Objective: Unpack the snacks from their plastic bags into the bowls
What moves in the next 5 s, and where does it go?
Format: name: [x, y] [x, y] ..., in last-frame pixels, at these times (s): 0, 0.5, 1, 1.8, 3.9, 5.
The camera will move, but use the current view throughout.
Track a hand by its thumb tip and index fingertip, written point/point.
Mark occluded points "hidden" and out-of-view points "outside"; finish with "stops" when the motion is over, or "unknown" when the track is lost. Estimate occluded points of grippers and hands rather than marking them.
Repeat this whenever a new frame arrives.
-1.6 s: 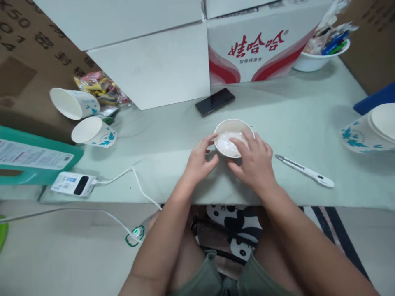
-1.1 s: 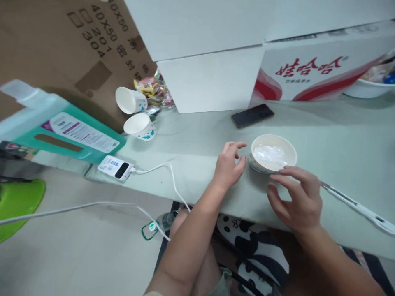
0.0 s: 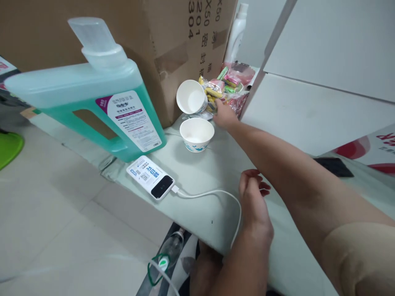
small paper cup with blue leaf print: [382, 241] [382, 241] [382, 241] [388, 233] [323, 177] [323, 177]
clear plastic bowl: [214, 99] [213, 96] [233, 83] outside outside hidden
wrapped bundle of red and gold snacks: hidden hidden hidden hidden [360, 218] [371, 219]
left hand: [258, 178]/[259, 175] [266, 180]/[269, 185] [269, 179]/[269, 181] [375, 250]/[377, 241] [374, 223]/[343, 188] [391, 259]/[383, 227]
right hand: [215, 118]/[214, 105] [215, 104]/[217, 104] [245, 91]/[248, 94] outside outside unknown

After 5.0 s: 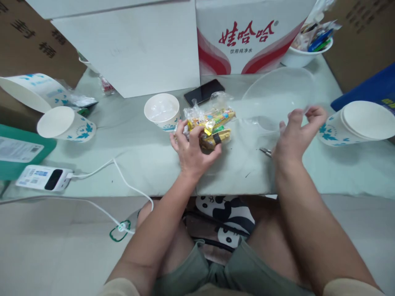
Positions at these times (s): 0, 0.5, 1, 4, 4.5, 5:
bunch of yellow snack bars: [213, 120] [213, 121] [196, 133] [200, 129] [220, 129] [241, 130]
clear plastic wrap: [215, 110] [215, 111] [200, 123] [199, 124] [221, 125] [245, 126]
wrapped bundle of red and gold snacks: [196, 127] [193, 128] [179, 138] [151, 139] [158, 135] [158, 135]
left hand: [218, 147]/[203, 129] [211, 149]/[196, 132] [201, 166]/[174, 128] [190, 149]/[175, 136] [222, 170]/[226, 168] [206, 155]/[216, 150]

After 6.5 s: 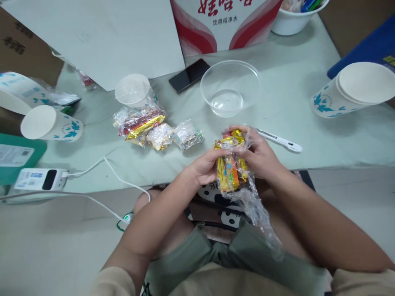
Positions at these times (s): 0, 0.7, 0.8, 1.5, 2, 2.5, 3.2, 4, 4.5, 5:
bunch of yellow snack bars: [231, 162] [216, 148] [215, 149] [233, 159] [232, 152] [227, 148] [232, 145] [227, 140] stops
clear plastic wrap: [252, 201] [253, 183] [250, 193] [236, 161] [235, 154] [231, 150] [236, 147] [230, 140] stops
white utility knife: [280, 141] [280, 141] [280, 141] [280, 141] [280, 141] [280, 141] [277, 133] [269, 133] [278, 142] [252, 144]
left hand: [234, 152]/[240, 149] [213, 129]/[223, 131] [211, 128]/[223, 130] [234, 143]/[231, 131] [240, 166]/[234, 131] [237, 156]/[235, 139] [234, 150]/[231, 149] [223, 146]/[229, 138] stops
right hand: [230, 148]/[226, 130] [250, 165]/[242, 133] [244, 181]/[240, 145] [224, 160]/[225, 137] [231, 137]/[230, 137] [235, 153]/[228, 143] [276, 140]/[283, 140] [258, 139]/[263, 130] [266, 130]/[268, 132] [244, 145]/[241, 142]

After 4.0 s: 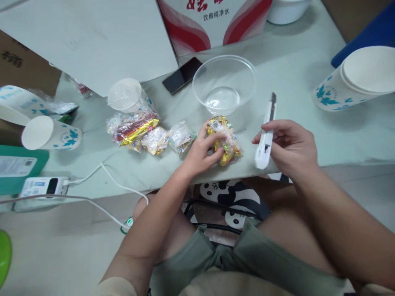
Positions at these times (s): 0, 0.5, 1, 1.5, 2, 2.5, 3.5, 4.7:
bunch of yellow snack bars: [224, 141] [224, 140] [223, 140] [224, 140] [228, 142] [230, 151] [238, 140] [230, 89]
clear plastic wrap: [227, 141] [227, 141] [227, 142] [231, 144] [240, 146] [254, 146] [226, 163] [220, 153]
white utility knife: [267, 133] [277, 143] [249, 144] [296, 140] [284, 117] [280, 116] stops
left hand: [220, 148]/[226, 139] [221, 147]/[226, 141] [221, 147]/[226, 141] [221, 148]/[225, 134] [220, 146]/[226, 127] [228, 145]/[217, 146] [201, 133]/[202, 139] [183, 139]/[182, 148]
right hand: [255, 141]/[260, 131] [263, 131]/[265, 132] [240, 146]/[237, 143] [278, 141]/[278, 134] [278, 127]/[269, 115] [277, 138]/[276, 134] [233, 140]/[237, 123] [227, 64]/[241, 29]

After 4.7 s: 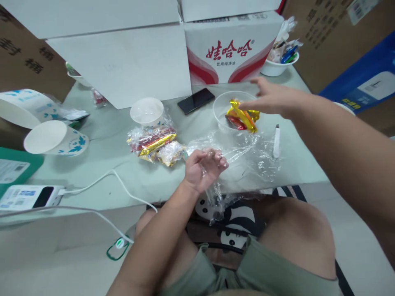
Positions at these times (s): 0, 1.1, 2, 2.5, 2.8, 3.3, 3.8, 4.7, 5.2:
clear plastic wrap: [241, 164] [226, 169] [245, 168] [245, 171] [233, 165] [212, 188] [239, 170] [238, 185] [235, 164]
left hand: [208, 152]/[207, 159] [199, 143]/[205, 161] [207, 154]/[209, 151] [192, 151]/[197, 160] [200, 149]/[191, 157] [213, 180]/[208, 155] [193, 153]/[187, 141] [216, 154]/[219, 164] [228, 170]/[218, 142]
right hand: [242, 99]/[251, 79] [245, 163]/[247, 164] [275, 149]/[272, 144] [290, 152]/[274, 161] [258, 159]/[263, 157] [264, 166]/[259, 144] [250, 167]/[253, 166] [253, 168]/[250, 176] [243, 165]/[247, 163]

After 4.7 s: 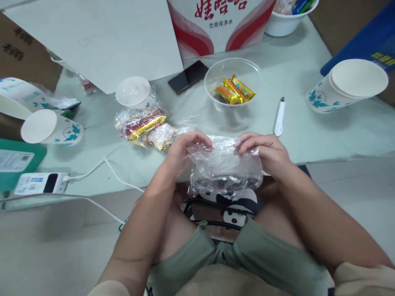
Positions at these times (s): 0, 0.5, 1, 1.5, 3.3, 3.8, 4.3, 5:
clear plastic wrap: [223, 166] [223, 145] [225, 159] [221, 150] hidden hidden [136, 94] [136, 94]
small wrapped bundle of green snacks: [186, 130] [186, 130] [186, 130] [186, 130] [186, 130] [186, 130] [186, 130] [220, 134]
left hand: [202, 133]/[208, 145] [215, 151]/[206, 121] [201, 142]/[206, 151] [202, 153]/[210, 142] [131, 128]/[143, 145] [127, 123]/[146, 144] [129, 118]/[145, 142] unknown
right hand: [244, 148]/[241, 156] [234, 145]/[240, 143] [253, 138]/[240, 157] [232, 156]/[235, 157] unknown

